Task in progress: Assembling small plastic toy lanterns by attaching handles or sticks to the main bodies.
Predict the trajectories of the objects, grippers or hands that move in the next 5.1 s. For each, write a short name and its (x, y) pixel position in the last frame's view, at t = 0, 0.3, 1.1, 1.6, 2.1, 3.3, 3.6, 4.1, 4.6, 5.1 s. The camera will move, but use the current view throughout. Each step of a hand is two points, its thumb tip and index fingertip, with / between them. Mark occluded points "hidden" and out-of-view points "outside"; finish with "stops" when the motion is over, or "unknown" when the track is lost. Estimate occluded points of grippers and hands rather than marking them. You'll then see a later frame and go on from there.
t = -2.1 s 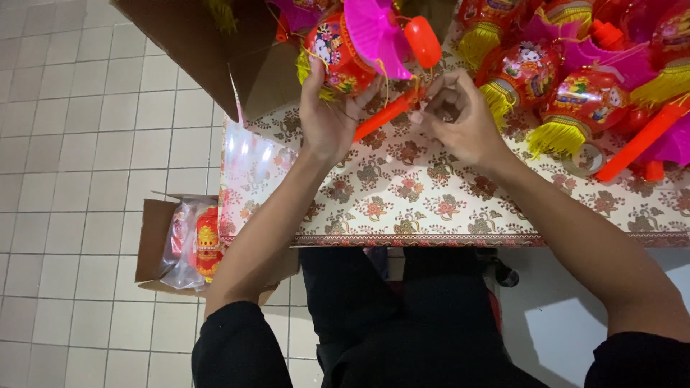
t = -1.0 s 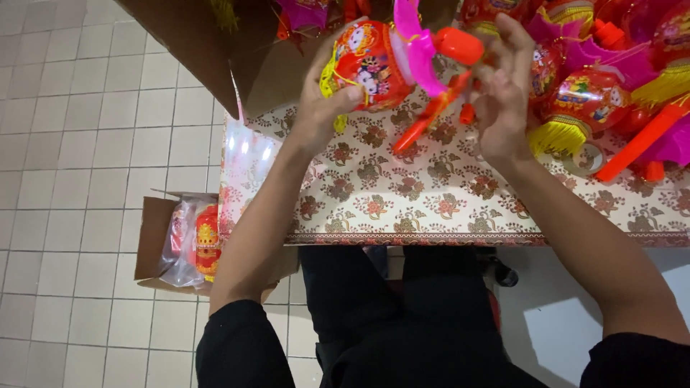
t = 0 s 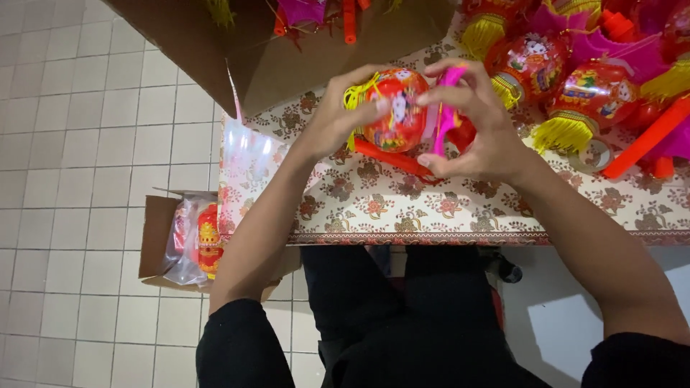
red toy lantern body with yellow tassel: (395, 110) (404, 96) (397, 105) (399, 96) (397, 100) (392, 94) (382, 108) (395, 95) (398, 88) (392, 96)
pink lantern roof with red cap: (448, 111) (455, 105) (449, 111) (450, 105) (447, 117) (444, 105) (431, 116) (446, 110) (447, 109) (438, 105)
left hand: (386, 106)/(398, 75) (390, 111)/(399, 55) (374, 75)/(388, 93) (397, 115)/(388, 61) (358, 74)/(384, 72) (399, 98)/(390, 97) (353, 63)/(393, 92) (394, 117)/(389, 57) (383, 100)/(383, 65) (388, 83)/(390, 115)
right hand: (423, 157)/(426, 97) (439, 132)/(440, 67) (418, 147)/(423, 99) (419, 145)/(437, 81) (414, 148)/(432, 93) (403, 132)/(413, 111) (399, 142)/(398, 132) (408, 145)/(434, 87) (411, 139)/(432, 87) (405, 130)/(415, 103)

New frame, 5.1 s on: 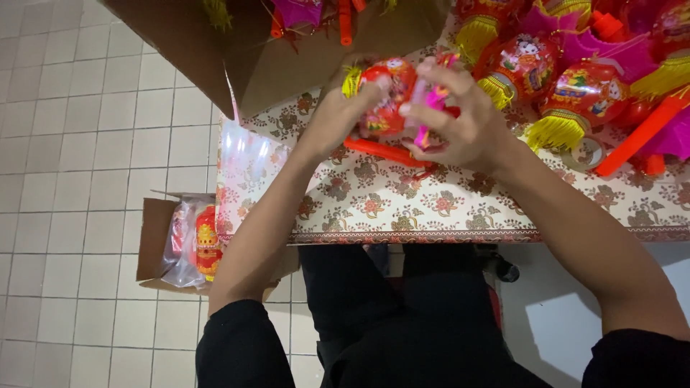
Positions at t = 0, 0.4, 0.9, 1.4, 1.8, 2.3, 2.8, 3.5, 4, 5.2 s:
red toy lantern body with yellow tassel: (388, 95) (394, 93) (367, 80) (369, 77) (383, 87) (392, 101) (397, 94) (411, 97) (403, 105) (410, 101)
pink lantern roof with red cap: (433, 103) (451, 100) (490, 73) (487, 79) (467, 93) (450, 105) (454, 99) (464, 91) (453, 107) (457, 97)
red plastic handle stick: (386, 152) (386, 152) (386, 152) (400, 137) (399, 136) (399, 136) (399, 136) (399, 136) hidden hidden
left hand: (384, 82)/(387, 114) (398, 129)/(390, 51) (344, 79)/(364, 69) (349, 69)/(363, 71) (378, 91)/(377, 80) (381, 94)/(370, 84) (402, 116)/(395, 65) (416, 136)/(415, 71) (404, 128)/(405, 72) (407, 133)/(412, 70)
right hand: (401, 129)/(410, 102) (407, 139)/(434, 76) (527, 79)/(504, 13) (461, 109)/(493, 31) (429, 128)/(456, 53) (412, 144)/(430, 102) (422, 140)/(449, 68) (436, 109)/(452, 47) (415, 149)/(438, 74) (437, 133)/(438, 54)

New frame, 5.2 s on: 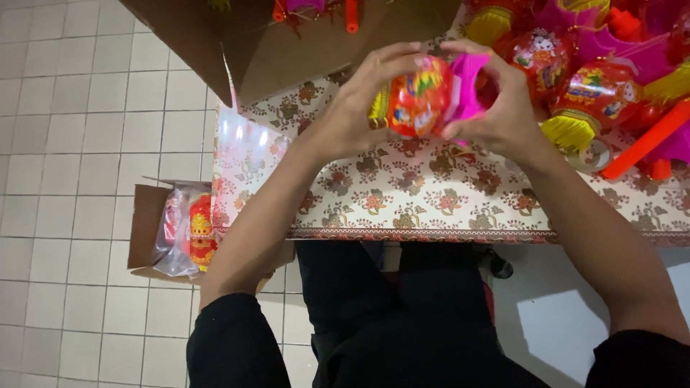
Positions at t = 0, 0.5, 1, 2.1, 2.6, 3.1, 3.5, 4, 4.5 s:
red toy lantern body with yellow tassel: (417, 95) (422, 87) (417, 95) (415, 81) (424, 98) (417, 92) (427, 101) (423, 94) (429, 102)
left hand: (412, 128)/(421, 62) (405, 115)/(400, 64) (392, 141)/(409, 48) (408, 128)/(402, 41) (402, 124)/(428, 86) (412, 138)/(405, 52) (399, 123)/(427, 91) (415, 144)/(413, 60) (422, 142)/(425, 83)
right hand: (444, 130)/(448, 47) (422, 143)/(465, 54) (440, 142)/(458, 43) (422, 149)/(462, 51) (471, 112)/(432, 64) (426, 149)/(461, 50) (469, 94)/(431, 67) (441, 149)/(462, 50) (483, 95)/(445, 103)

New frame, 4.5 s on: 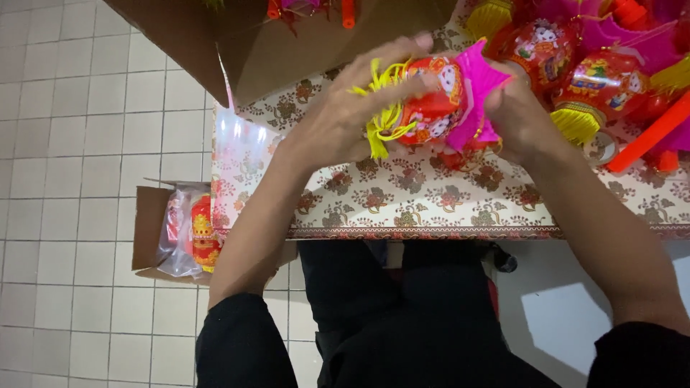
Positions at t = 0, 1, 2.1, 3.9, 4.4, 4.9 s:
red toy lantern body with yellow tassel: (429, 99) (395, 68) (372, 36) (419, 29) outside hidden
pink lantern roof with red cap: (477, 96) (455, 61) outside outside hidden hidden
red plastic handle stick: hidden hidden (442, 81) (556, 9) outside hidden
left hand: (423, 140)/(424, 80) (399, 111)/(375, 24) (328, 43)/(398, 41) (400, 39)/(391, 48) outside outside
right hand: (485, 92)/(445, 99) (468, 131)/(482, 13) (410, 108)/(401, 89) (571, 23)/(523, 27) outside outside

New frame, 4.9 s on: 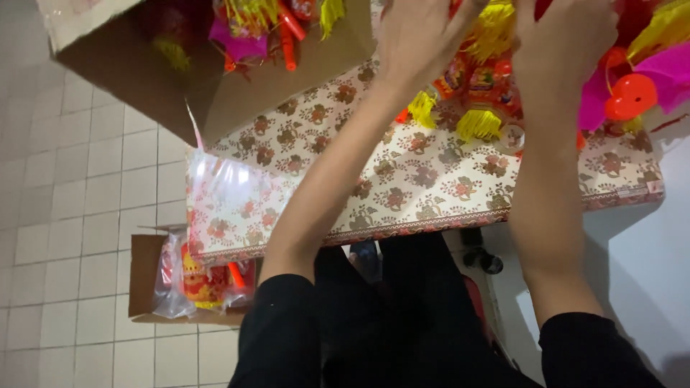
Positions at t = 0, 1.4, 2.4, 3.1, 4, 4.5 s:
red toy lantern with pink roof: hidden (219, 64) (236, 99) (228, 98) stops
red plastic handle stick: hidden hidden (360, 126) (377, 103) (367, 83) (366, 92)
round red lantern cap: hidden (287, 107) (304, 128) hidden (313, 96) (322, 100)
left hand: outside (166, 62)/(227, 19) (235, 71)/(231, 68) (350, 111)/(346, 95) (331, 97)/(326, 78) (337, 107)/(333, 82)
right hand: outside (316, 187)/(305, 98) (360, 125)/(388, 142) (385, 79)/(394, 114) (377, 90)/(375, 59) (380, 82)/(372, 76)

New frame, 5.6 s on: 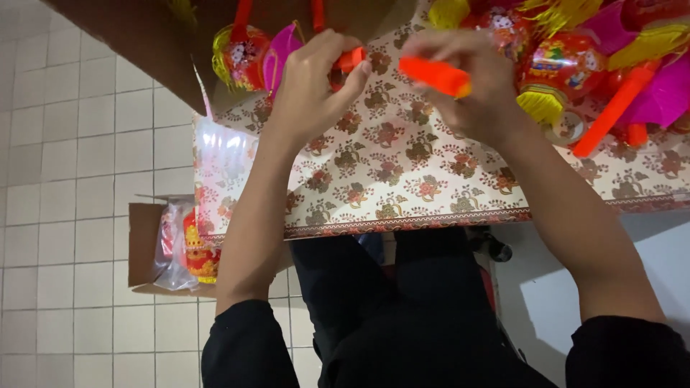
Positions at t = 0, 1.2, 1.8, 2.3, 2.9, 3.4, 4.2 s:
red plastic handle stick: (434, 75) (421, 84) (422, 54) (426, 58) (419, 59) (412, 75) (407, 65)
round red lantern cap: (348, 60) (351, 56) (339, 72) (352, 73) (349, 68) (358, 70) (341, 76)
left hand: (364, 59)/(363, 64) (367, 67)/(364, 39) (376, 73)/(380, 48) (382, 77)/(379, 58) (376, 71)/(379, 49) (375, 76)/(383, 57) (380, 81)/(375, 31)
right hand: (411, 79)/(422, 64) (419, 86)/(420, 62) (440, 55)/(459, 42) (470, 36)/(461, 28) (444, 40)/(440, 61) (428, 55)/(436, 99) (414, 69)/(411, 65)

